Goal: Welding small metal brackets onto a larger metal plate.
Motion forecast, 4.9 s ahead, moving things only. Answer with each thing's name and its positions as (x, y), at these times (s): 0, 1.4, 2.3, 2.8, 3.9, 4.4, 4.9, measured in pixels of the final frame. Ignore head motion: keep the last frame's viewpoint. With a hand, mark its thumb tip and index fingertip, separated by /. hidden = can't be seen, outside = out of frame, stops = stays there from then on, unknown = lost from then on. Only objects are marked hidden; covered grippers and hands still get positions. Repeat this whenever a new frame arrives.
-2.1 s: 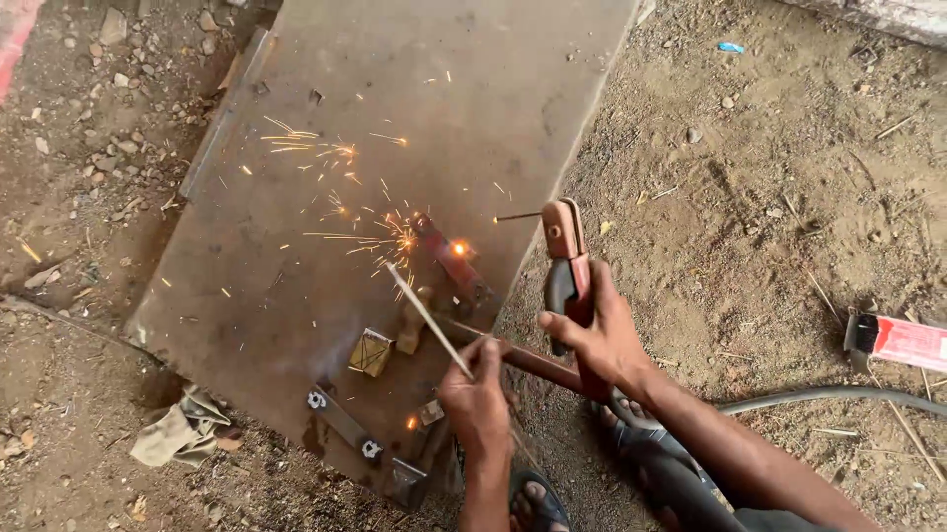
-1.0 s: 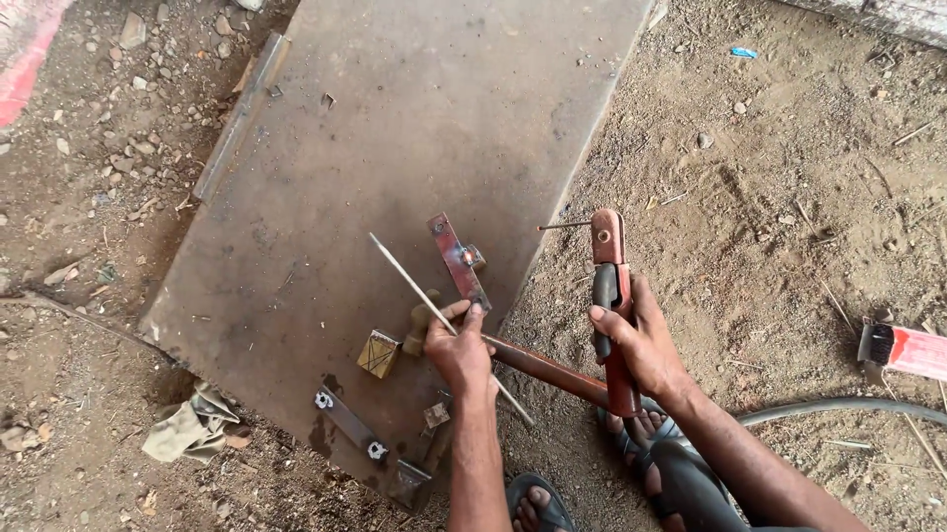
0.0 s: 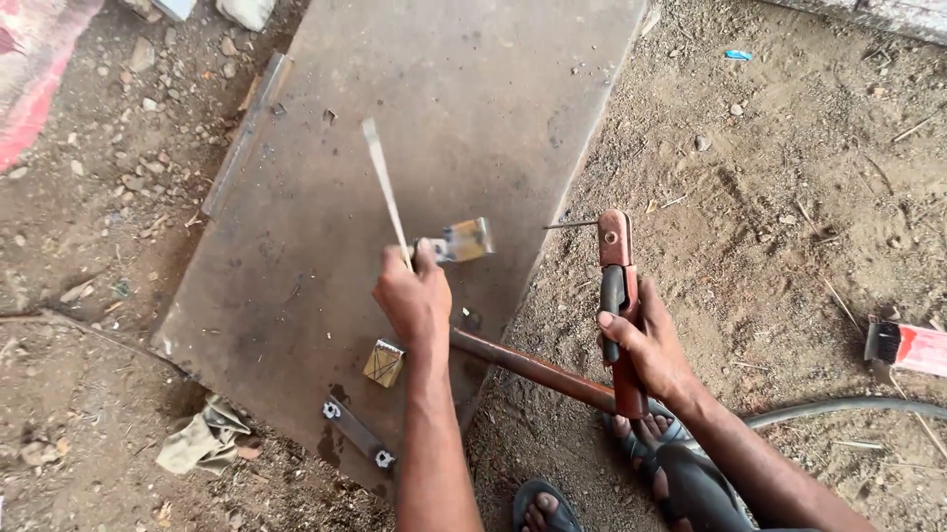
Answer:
red electrode holder: (621, 307) (576, 297) (563, 298) (572, 296) (581, 305) (569, 305) (559, 307)
long welding rod: (401, 239) (468, 286) (459, 293) stops
flat metal bar with attached bracket: (451, 245) (490, 256) (480, 268) (487, 263) (493, 264) (492, 269) (488, 270)
left hand: (428, 243)/(422, 255) (490, 256)/(496, 274) (476, 259)/(479, 282) (474, 264)/(478, 280) (472, 272)/(474, 289) (473, 270)/(480, 297) (471, 269)/(483, 288)
right hand: (603, 319)/(617, 292) (545, 346)/(582, 275) (536, 345)/(570, 280) (547, 345)/(578, 273) (546, 354)/(580, 287) (544, 355)/(575, 288) (532, 356)/(562, 289)

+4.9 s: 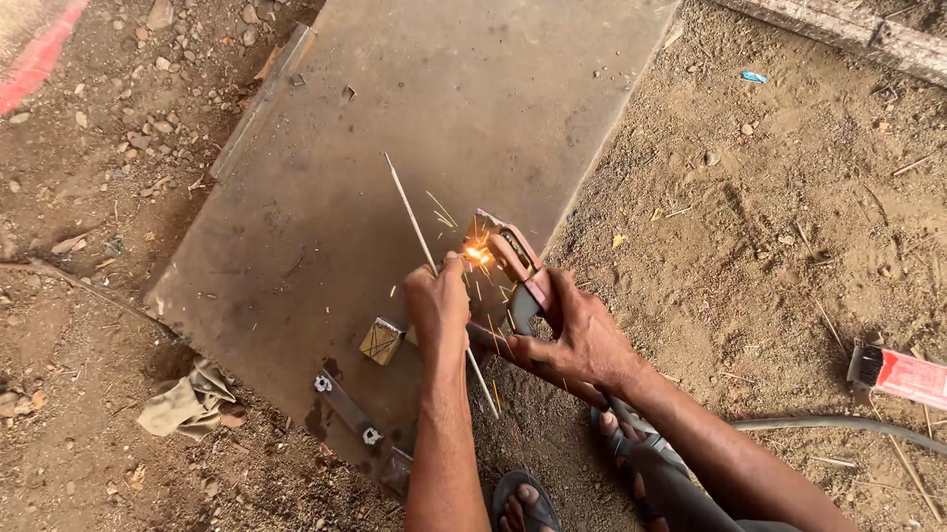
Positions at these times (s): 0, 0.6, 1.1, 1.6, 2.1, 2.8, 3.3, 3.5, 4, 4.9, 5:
red electrode holder: (542, 293) (541, 293) (533, 297) (531, 299) (528, 302) (530, 301) (530, 298) (527, 299) (529, 309) (527, 300) (524, 301)
long welding rod: (441, 284) (439, 284) (433, 291) (431, 293) (429, 294) (423, 298) (430, 291) (429, 290) (431, 293) (418, 297) (417, 298)
flat metal bar with attached bracket: (471, 254) (469, 254) (460, 260) (457, 261) (454, 264) (455, 262) (459, 257) (457, 258) (458, 266) (447, 263) (446, 263)
left hand: (452, 253)/(465, 273) (446, 244)/(457, 273) (440, 256)/(451, 283) (437, 258)/(449, 286) (430, 255)/(445, 277) (431, 257)/(444, 279) (439, 251)/(447, 265) (430, 252)/(428, 269) (432, 265)/(432, 261) (416, 263)/(428, 272) (416, 263)/(430, 270)
right hand: (515, 342)/(544, 274) (514, 347)/(545, 278) (511, 354)/(539, 271) (509, 356)/(535, 274) (505, 358)/(535, 273) (508, 357)/(541, 275) (508, 356)/(542, 270) stops

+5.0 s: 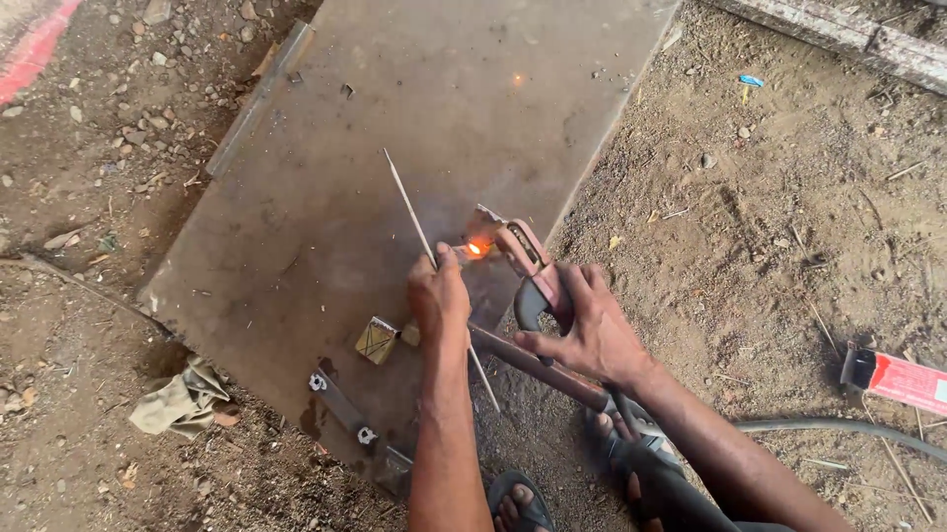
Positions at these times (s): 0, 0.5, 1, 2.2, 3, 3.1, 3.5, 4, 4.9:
red electrode holder: (549, 290) (538, 281) (545, 288) (550, 289) (553, 297) (563, 299) (563, 303) (583, 310) (614, 370)
long welding rod: (441, 281) (442, 268) (449, 271) (452, 263) (446, 265) (457, 265) (462, 270) (417, 295) (410, 264)
flat metal bar with attached bracket: (472, 248) (464, 237) (470, 244) hidden (496, 247) (510, 247) (518, 252) (483, 268) (498, 290)
left hand: (443, 246)/(456, 255) (441, 231)/(451, 241) (449, 233)/(455, 245) (446, 226)/(455, 215) (452, 228)/(464, 242) (462, 229)/(472, 244) (467, 232)/(474, 245) (422, 258)/(434, 273) (437, 259)/(422, 270)
right hand: (522, 344)/(556, 267) (511, 336)/(544, 260) (519, 342)/(554, 264) (519, 341)/(559, 267) (524, 348)/(569, 274) (530, 349)/(574, 277) (532, 352)/(577, 277) (552, 341)/(586, 283) (638, 336)/(592, 334)

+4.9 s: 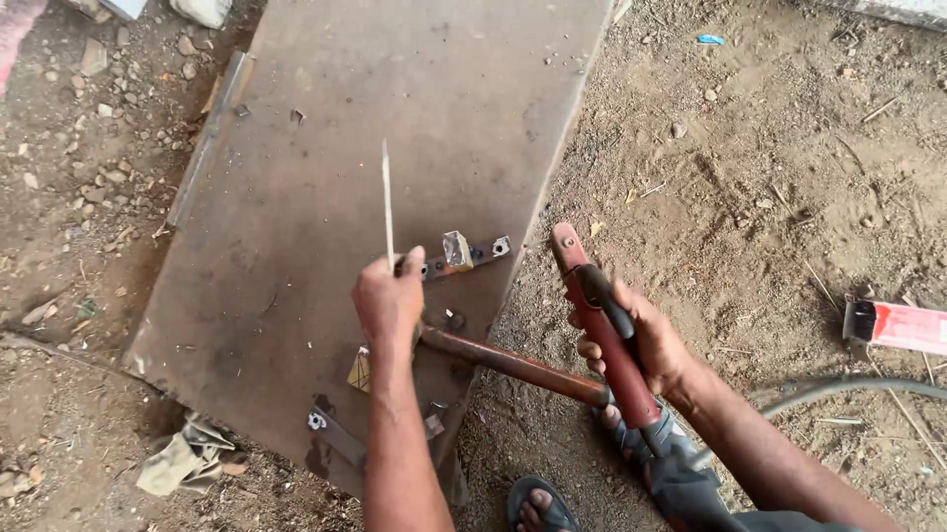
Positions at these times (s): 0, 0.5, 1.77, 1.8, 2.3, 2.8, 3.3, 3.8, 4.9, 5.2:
red electrode holder: (602, 328) (624, 339) (548, 329) (548, 329) (550, 320) (546, 326) (542, 340) (538, 344) (551, 337) (550, 335)
long welding rod: (391, 259) (358, 264) (363, 313) (374, 307) (422, 301) (435, 314) (440, 321) (438, 319) (441, 306) (441, 303)
flat metal bar with attached bracket: (460, 259) (490, 269) stops
left hand: (416, 250)/(404, 264) (374, 260)/(379, 262) (407, 280)/(400, 282) (416, 276)/(410, 278) (452, 270)/(447, 271) (470, 281)/(464, 281) (475, 293)/(469, 296) (473, 292)/(469, 297) (475, 283)/(471, 289) (476, 280)/(472, 286)
right hand: (617, 289)/(578, 298) (654, 314)/(603, 309) (524, 335)/(552, 290) (523, 336)/(554, 288) (522, 331)/(555, 286) (515, 339)/(550, 292) (508, 357)/(546, 306) (504, 360)/(540, 313) (513, 351)/(545, 305) (512, 348)/(543, 311)

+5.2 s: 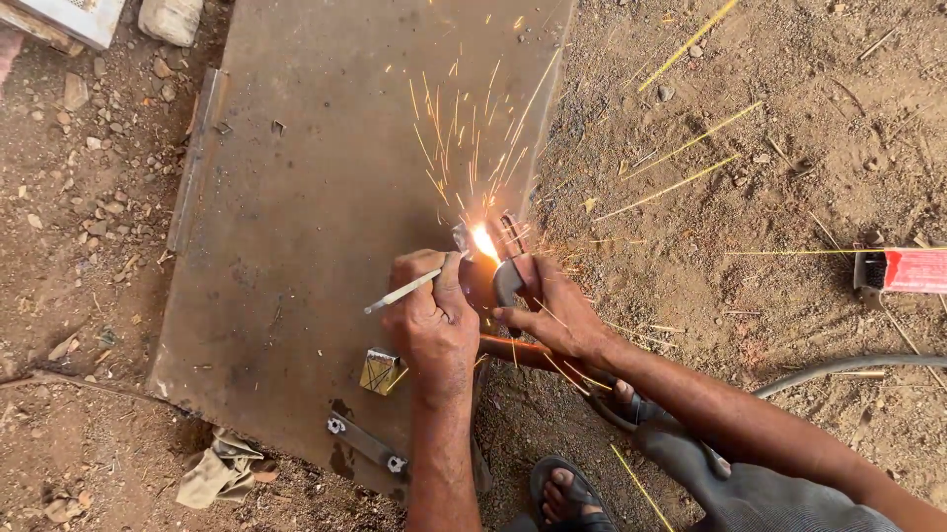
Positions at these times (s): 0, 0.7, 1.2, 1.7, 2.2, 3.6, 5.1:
red electrode holder: (534, 296) (561, 336) (532, 304) (525, 305) (530, 305) (534, 309) (540, 308)
long welding rod: (417, 282) (410, 278) (411, 271) (408, 272) (410, 269) stops
right hand: (497, 314)/(524, 273) (564, 297)/(541, 313) (511, 289)/(526, 284) (492, 297)/(517, 284) (495, 303)/(507, 280) (504, 315)/(533, 298) (506, 315)/(539, 287)

